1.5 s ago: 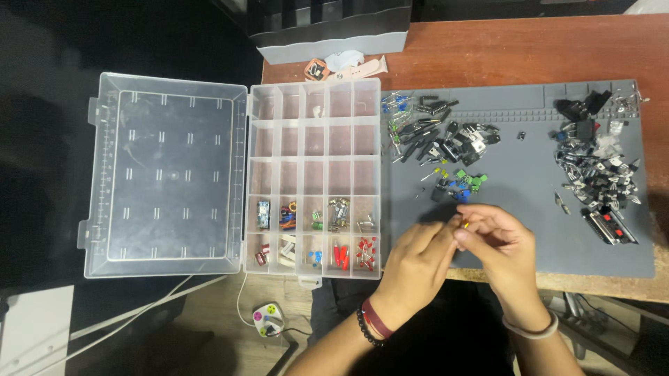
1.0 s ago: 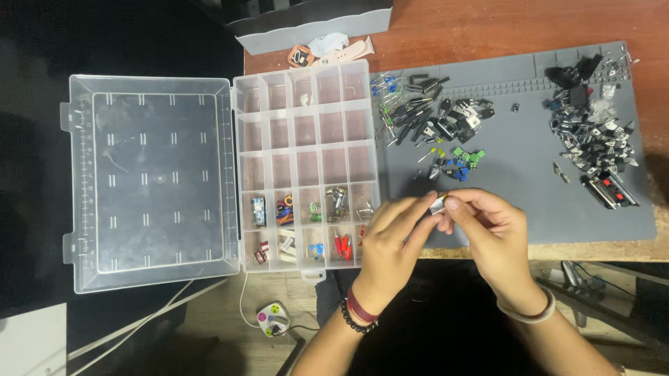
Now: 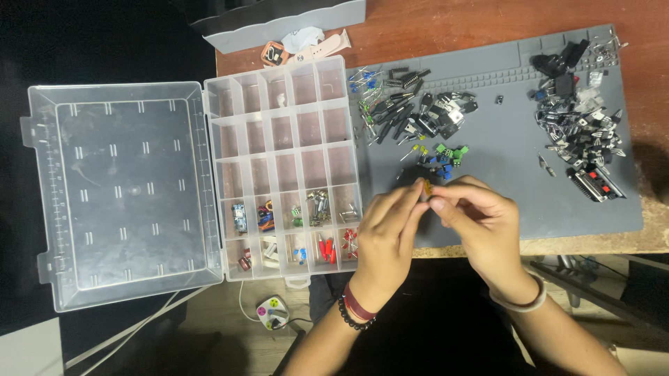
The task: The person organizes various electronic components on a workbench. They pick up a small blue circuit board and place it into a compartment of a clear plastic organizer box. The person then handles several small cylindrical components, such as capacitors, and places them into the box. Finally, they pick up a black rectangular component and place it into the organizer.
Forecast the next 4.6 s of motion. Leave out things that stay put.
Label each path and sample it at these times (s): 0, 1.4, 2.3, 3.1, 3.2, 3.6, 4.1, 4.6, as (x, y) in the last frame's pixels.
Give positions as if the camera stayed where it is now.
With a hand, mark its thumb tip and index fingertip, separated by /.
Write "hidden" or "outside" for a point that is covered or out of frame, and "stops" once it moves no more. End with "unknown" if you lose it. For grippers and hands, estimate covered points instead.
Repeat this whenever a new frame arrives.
small silver battery with yellow tape: (426, 189) (407, 210) (378, 253) (235, 219) stops
black rectangular component: (423, 161) (423, 161) (423, 161) (423, 161) (423, 161) (423, 161) (414, 208) (399, 221)
left hand: (423, 202)/(423, 180) (407, 217)/(407, 207) (372, 267)/(374, 256) (229, 235)/(220, 223) (230, 238)/(225, 227) (308, 232)/(308, 226) (408, 236)/(407, 211) (386, 234)/(395, 214)
right hand: (431, 202)/(432, 194) (417, 211)/(417, 197) (379, 258)/(377, 255) (462, 198)/(466, 199) (451, 192)/(457, 189) (415, 184)/(418, 171) (408, 215)/(408, 216) (399, 225)/(407, 218)

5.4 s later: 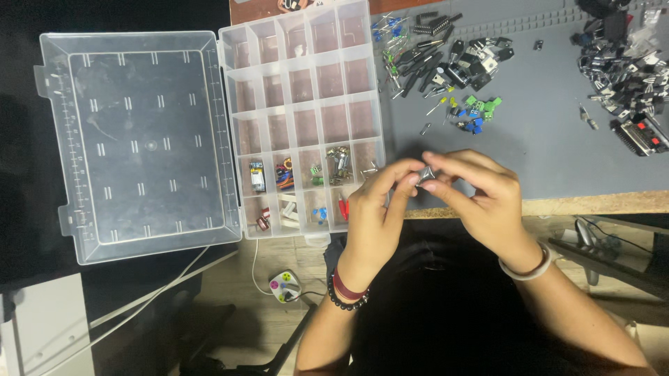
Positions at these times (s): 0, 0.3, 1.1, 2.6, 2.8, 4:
black rectangular component: (425, 175) (426, 169) (429, 170) (441, 163) (443, 162) (461, 169)
left hand: (416, 178)/(422, 167) (412, 173)/(425, 154) (429, 177)/(421, 168) (437, 172)/(437, 160) (436, 167)/(442, 159) (457, 184)/(460, 168)
right hand: (425, 182)/(427, 154) (428, 174)/(429, 155) (437, 170)/(428, 167) (441, 169)/(442, 154) (441, 166)/(442, 154) (455, 176)/(457, 177)

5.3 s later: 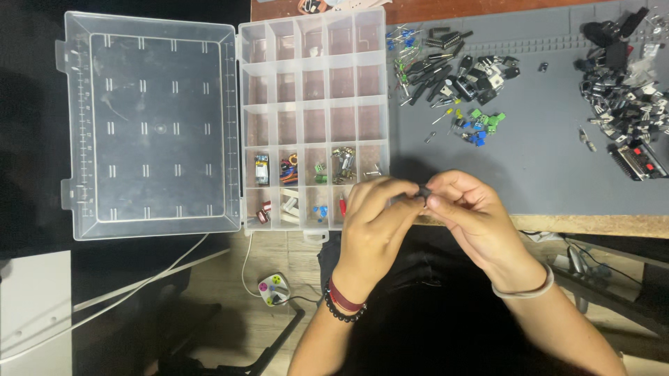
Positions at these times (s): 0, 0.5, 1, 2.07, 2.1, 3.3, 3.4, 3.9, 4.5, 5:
black rectangular component: (423, 193) (411, 191) (403, 191) hidden hidden (282, 156) stops
small silver cylindrical component with wire leads: hidden hidden hidden hidden hidden (487, 136) (484, 147) (460, 179) (443, 190) (448, 175)
left hand: (423, 204)/(423, 203) (401, 201)/(408, 199) (394, 199)/(390, 189) (274, 153)/(273, 149) (274, 152)/(274, 148) (363, 162)/(360, 154) (399, 166)/(395, 153) (450, 182)/(450, 173) (435, 189)/(447, 194) (449, 179)/(444, 185)
right hand: (430, 201)/(426, 188) (421, 198)/(418, 186) (411, 198)/(411, 188) (474, 179)/(473, 174) (476, 178)/(475, 174) (492, 137)/(496, 131) (492, 145)/(491, 141) (472, 167)/(463, 165) (459, 194)/(480, 134) (453, 178)/(451, 174)

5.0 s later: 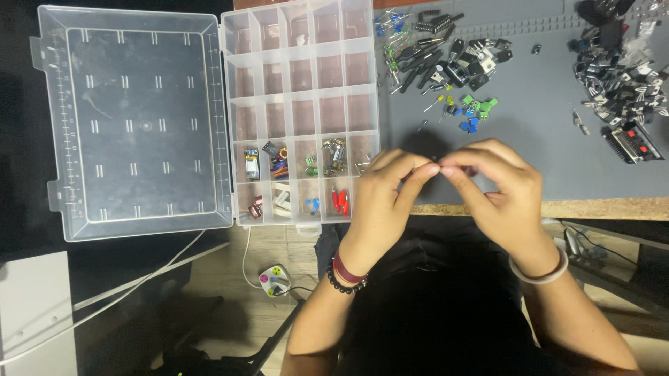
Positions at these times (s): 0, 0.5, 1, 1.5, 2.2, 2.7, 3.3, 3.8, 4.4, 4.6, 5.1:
small silver cylindrical component with wire leads: (437, 163) (429, 165) (419, 164) (403, 162) (405, 153) (419, 154) (435, 159) (447, 157) (454, 152) (450, 157) (437, 157)
left hand: (437, 168)/(433, 174) (426, 163)/(428, 179) (417, 166)/(420, 170) (410, 165)/(412, 153) (406, 156)/(407, 143) (413, 153)/(408, 140) (433, 164)/(428, 143) (430, 170)/(429, 159) (442, 170)/(441, 153) (434, 167)/(442, 162) (423, 165)/(430, 156)
right hand: (443, 166)/(440, 162) (442, 158)/(440, 158) (437, 161)/(434, 163) (437, 158)/(433, 156) (420, 173)/(421, 174) (433, 162)/(433, 147) (439, 161)/(435, 151) (453, 153)/(456, 150) (464, 151)/(459, 146) (456, 157)/(451, 154) (441, 162)/(442, 148)

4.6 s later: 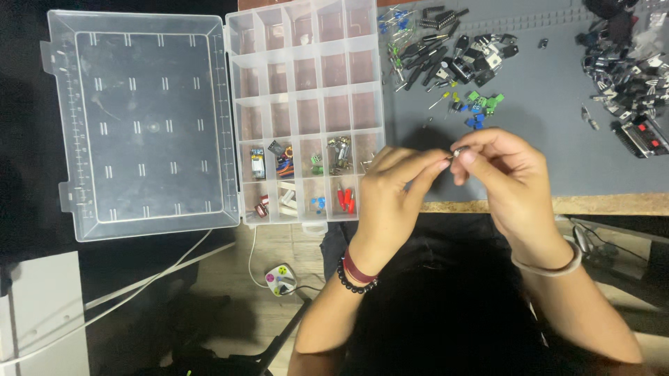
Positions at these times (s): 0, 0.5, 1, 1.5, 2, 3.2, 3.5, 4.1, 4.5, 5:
small silver cylindrical component with wire leads: (456, 154) (443, 154) (433, 163) (426, 168) (427, 168) (397, 183) (332, 167) (287, 153) hidden hidden
left hand: (440, 163)/(448, 159) (429, 162)/(436, 152) (424, 174)/(431, 171) (425, 176)/(422, 164) (421, 171)/(424, 157) (393, 189)/(396, 179) (329, 174)/(331, 163) (282, 163)/(287, 149) (303, 150)/(298, 143) (383, 166)/(379, 169)
right hand: (462, 153)/(457, 150) (448, 158)/(448, 144) (446, 154)/(442, 150) (426, 166)/(428, 160) (422, 167)/(422, 165) (404, 180)/(408, 180) (420, 171)/(425, 174) (447, 149)/(453, 155) (447, 129)/(455, 120) (435, 130)/(425, 126)

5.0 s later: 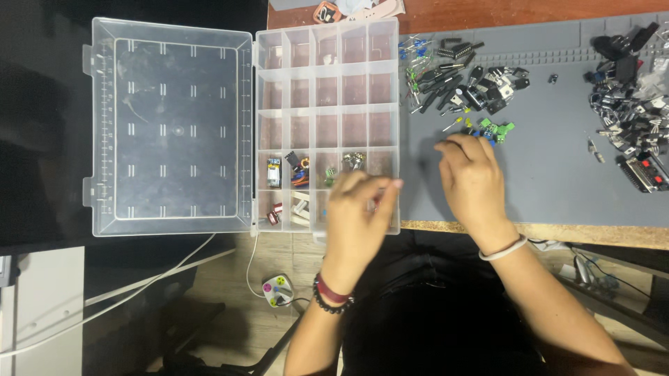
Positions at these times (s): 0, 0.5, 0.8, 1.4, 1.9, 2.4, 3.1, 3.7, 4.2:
tiny dark diode with wire leads: hidden hidden hidden (453, 183) (456, 185) (454, 189) (453, 193) (439, 187) (430, 190)
left hand: (399, 183)/(395, 186) (489, 236)/(484, 233) (447, 193)/(449, 166) (449, 188)/(453, 180) (444, 189)/(455, 182) (449, 190)/(455, 182) (453, 196)/(458, 203) (437, 190)/(442, 195) (428, 194)/(433, 192)
right hand: (448, 152)/(438, 148) (455, 156)/(449, 157) (452, 170)/(460, 162) (456, 177)/(466, 174) (465, 175)/(454, 196) (460, 180)/(455, 189) (462, 194)/(458, 190) (450, 186)/(442, 182) (437, 191)/(430, 188)

